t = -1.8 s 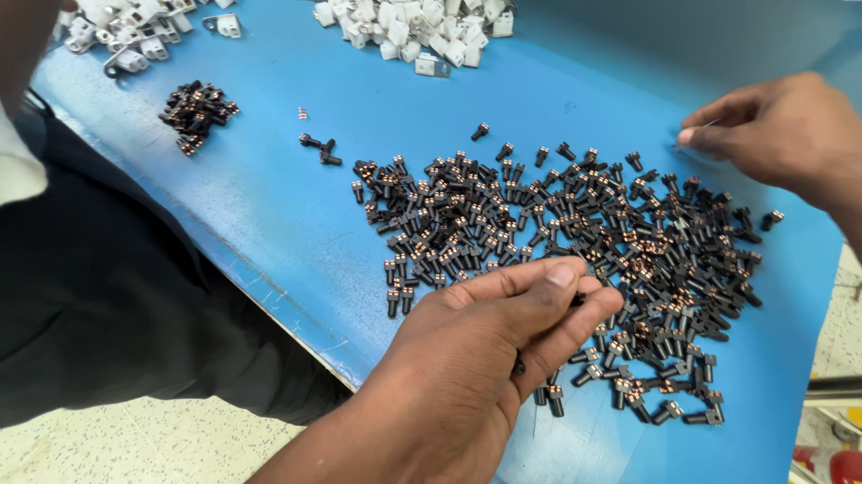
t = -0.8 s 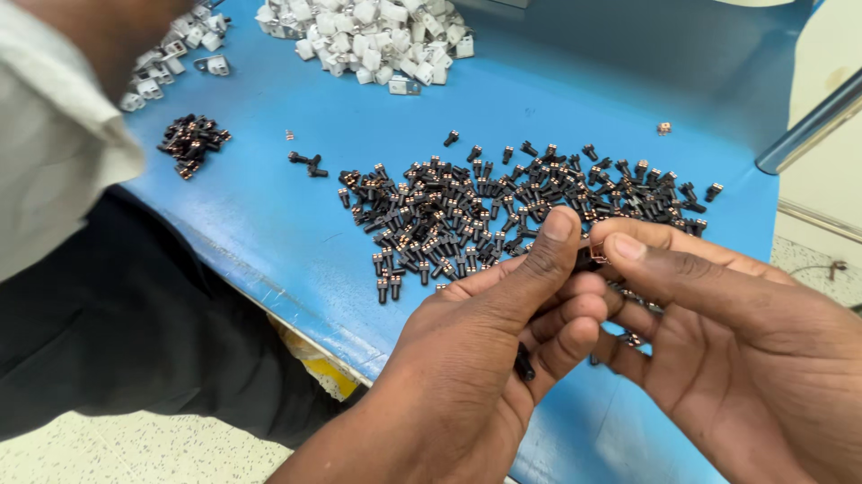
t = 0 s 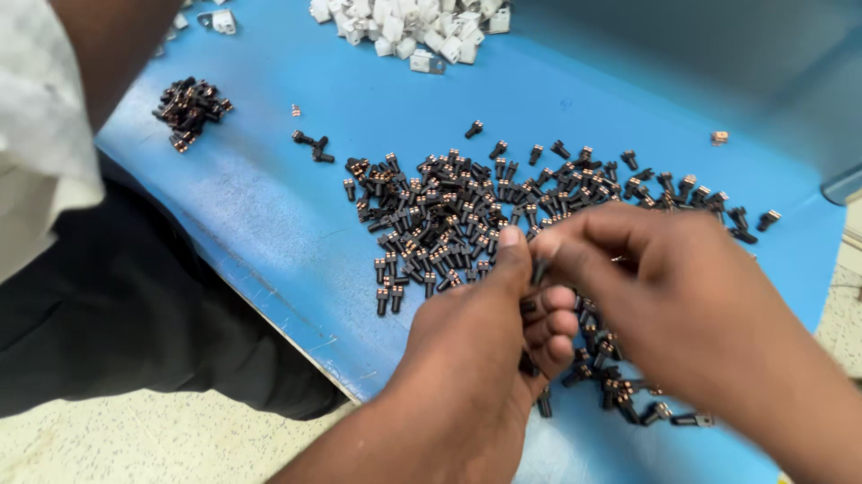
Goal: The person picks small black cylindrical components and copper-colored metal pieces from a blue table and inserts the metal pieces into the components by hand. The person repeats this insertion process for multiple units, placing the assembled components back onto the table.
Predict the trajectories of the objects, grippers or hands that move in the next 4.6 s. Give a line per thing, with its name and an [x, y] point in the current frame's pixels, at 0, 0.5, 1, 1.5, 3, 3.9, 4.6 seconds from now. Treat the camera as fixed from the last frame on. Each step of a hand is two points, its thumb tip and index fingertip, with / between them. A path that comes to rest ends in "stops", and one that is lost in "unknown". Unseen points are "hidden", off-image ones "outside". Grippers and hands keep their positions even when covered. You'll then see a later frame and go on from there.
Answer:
black cylindrical component: [540, 270] [594, 135] stops
black cylindrical component: [528, 307] [493, 291] hidden hidden [562, 279] [660, 375] [601, 356]
black cylindrical component: [527, 364] [500, 345] [497, 360] [495, 370] [513, 361] [517, 456] hidden
left hand: [512, 231]/[558, 282] [500, 254]/[533, 266] [515, 282]/[551, 276] [510, 290]/[543, 286] [537, 246]/[573, 269] [612, 346]/[655, 373] [586, 319]/[575, 341]
right hand: [569, 251]/[559, 266] [657, 111]/[662, 102] [686, 177]/[690, 170] [689, 181]/[697, 169] [693, 186]/[698, 176] [727, 338]/[681, 329] [637, 336]/[631, 314]

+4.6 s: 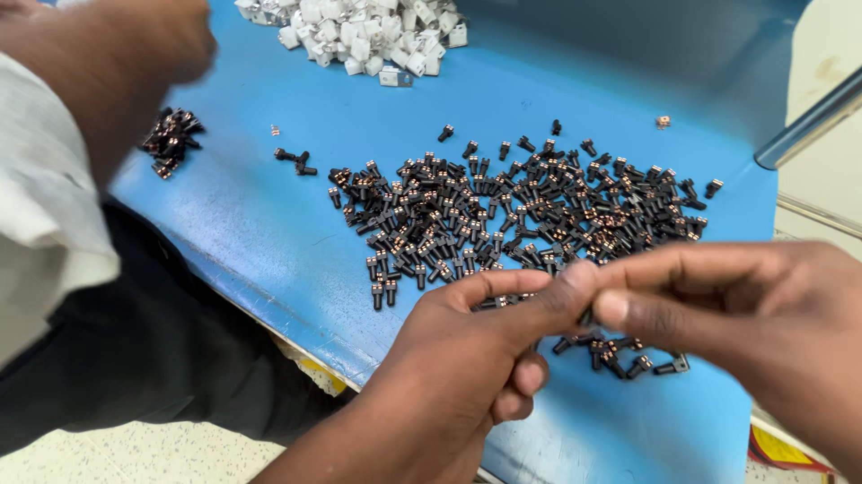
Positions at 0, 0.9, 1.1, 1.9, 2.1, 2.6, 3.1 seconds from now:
black cylindrical component: hidden hidden hidden hidden hidden [633, 238] [587, 242]
small copper clip: hidden hidden [636, 130] [625, 124] [632, 126] [639, 226] [591, 238]
small copper clip: [663, 122] [652, 121] [620, 116] stops
left hand: [570, 277]/[563, 304] [535, 248]/[521, 276] [512, 259]/[515, 276] [536, 269]/[541, 269] [540, 249]/[552, 246] [591, 241]/[607, 231] [554, 249]/[547, 229]
right hand: [618, 296]/[611, 278] [680, 111]/[692, 96] [673, 126]/[687, 110] [634, 127]/[659, 128] [638, 126]/[649, 126] [697, 227]/[650, 230] [604, 258]/[601, 209]

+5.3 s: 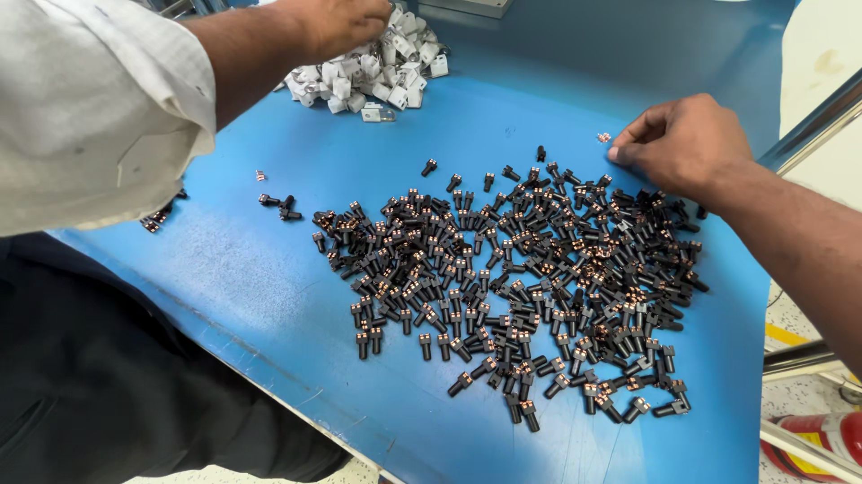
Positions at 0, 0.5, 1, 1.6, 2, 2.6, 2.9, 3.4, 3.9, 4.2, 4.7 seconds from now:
black cylindrical component: hidden hidden hidden [672, 404] [652, 418] [603, 424] [681, 394] hidden hidden hidden hidden
small copper clip: hidden hidden [683, 307] [687, 339] [667, 423] [607, 406] hidden hidden hidden hidden hidden
black cylindrical component: hidden hidden hidden [531, 432] [496, 442] [509, 418] [514, 409] [521, 397] hidden hidden hidden
right hand: [617, 152]/[625, 151] [663, 121]/[660, 129] [716, 297]/[686, 296] [745, 332]/[691, 330] [711, 386]/[671, 367] [649, 422]/[646, 393] [717, 386]/[732, 369] [713, 328]/[716, 316] [638, 133]/[650, 129] [612, 134]/[628, 130] [644, 143]/[647, 125]

